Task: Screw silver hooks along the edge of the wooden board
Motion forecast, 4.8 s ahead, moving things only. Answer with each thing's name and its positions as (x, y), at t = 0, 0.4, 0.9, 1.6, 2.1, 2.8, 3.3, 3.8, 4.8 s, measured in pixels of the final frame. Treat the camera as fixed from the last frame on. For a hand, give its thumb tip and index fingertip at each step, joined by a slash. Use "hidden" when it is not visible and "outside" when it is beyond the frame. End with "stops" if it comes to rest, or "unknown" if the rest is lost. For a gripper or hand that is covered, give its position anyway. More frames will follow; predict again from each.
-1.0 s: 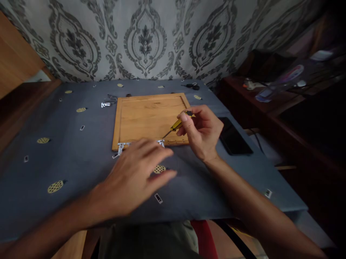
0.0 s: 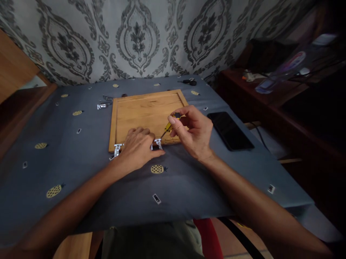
yellow-handled screwdriver: (169, 125) (169, 126) (170, 124) (170, 125) (171, 124) hidden hidden (185, 125) (170, 118)
left hand: (164, 151)/(154, 147) (163, 151)/(154, 147) (153, 155)/(146, 142) (154, 153)/(148, 145) (155, 153)/(148, 145) (119, 124)/(120, 124) (135, 136)/(134, 132) (149, 158)/(144, 138) (110, 121)/(113, 122)

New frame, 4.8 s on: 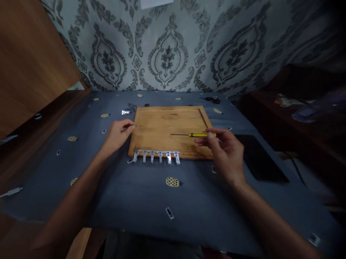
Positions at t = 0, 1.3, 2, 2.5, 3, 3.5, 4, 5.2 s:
yellow-handled screwdriver: (195, 135) (175, 137) stops
silver metal hook: (126, 112) (126, 112) (127, 112) (124, 119) (124, 118) (139, 120) (197, 171) (198, 190)
left hand: (134, 127)/(136, 128) (125, 126)/(128, 126) (122, 118)/(127, 113) (118, 119)/(121, 116) (123, 117)/(122, 114) (134, 122)/(132, 123) (184, 174)/(188, 177) (183, 179)/(189, 179)
right hand: (205, 132)/(206, 131) (183, 137)/(180, 135) (183, 137)/(181, 135) (182, 137)/(181, 135) (183, 138)/(180, 136) (193, 128)/(186, 130) (205, 182)/(195, 178) (197, 199)/(195, 199)

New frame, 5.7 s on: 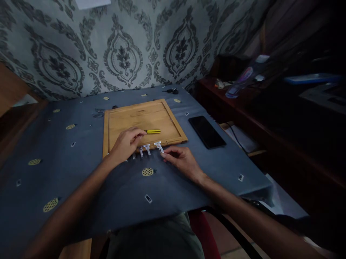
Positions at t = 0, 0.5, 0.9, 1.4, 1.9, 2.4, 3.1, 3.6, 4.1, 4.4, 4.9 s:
left hand: (141, 136)/(147, 136) (146, 140)/(150, 144) (143, 142)/(151, 144) (143, 144)/(152, 146) (141, 143)/(151, 146) (146, 144)/(154, 146) (144, 146)/(155, 149) (146, 146)/(155, 148) (160, 154)/(155, 149) (157, 153)/(155, 149) (155, 153)/(157, 148)
right hand: (160, 154)/(161, 157) (157, 151)/(157, 154) stops

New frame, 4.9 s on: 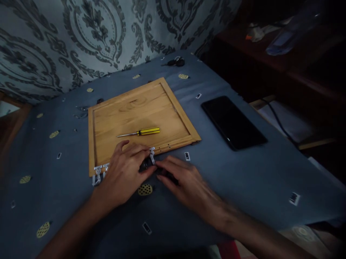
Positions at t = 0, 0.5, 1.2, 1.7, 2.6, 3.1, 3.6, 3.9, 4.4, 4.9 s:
left hand: (152, 163)/(153, 156) (152, 163)/(154, 154) (150, 164)/(149, 140) (151, 164)/(147, 137) (151, 163)/(147, 137) (151, 164)/(147, 137) (153, 164)/(147, 137) stops

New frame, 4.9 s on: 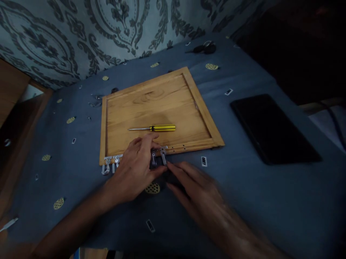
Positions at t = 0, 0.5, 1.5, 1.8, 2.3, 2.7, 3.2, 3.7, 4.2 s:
right hand: (173, 177)/(163, 165) (172, 178)/(164, 167) (177, 163)/(165, 153) (179, 163)/(165, 154) (177, 163)/(166, 152) (178, 163)/(165, 153) (177, 162)/(167, 153) (178, 164)/(168, 154) (178, 166)/(167, 155)

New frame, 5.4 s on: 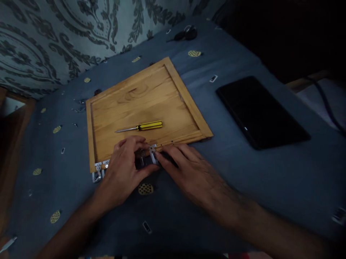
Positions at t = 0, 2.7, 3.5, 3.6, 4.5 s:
small screw: hidden (57, 124) (157, 153) (158, 160) (147, 150)
right hand: (168, 163)/(156, 154) (51, 124)/(60, 126) (153, 165)/(164, 142) (158, 170)/(168, 152) (148, 153)/(147, 151)

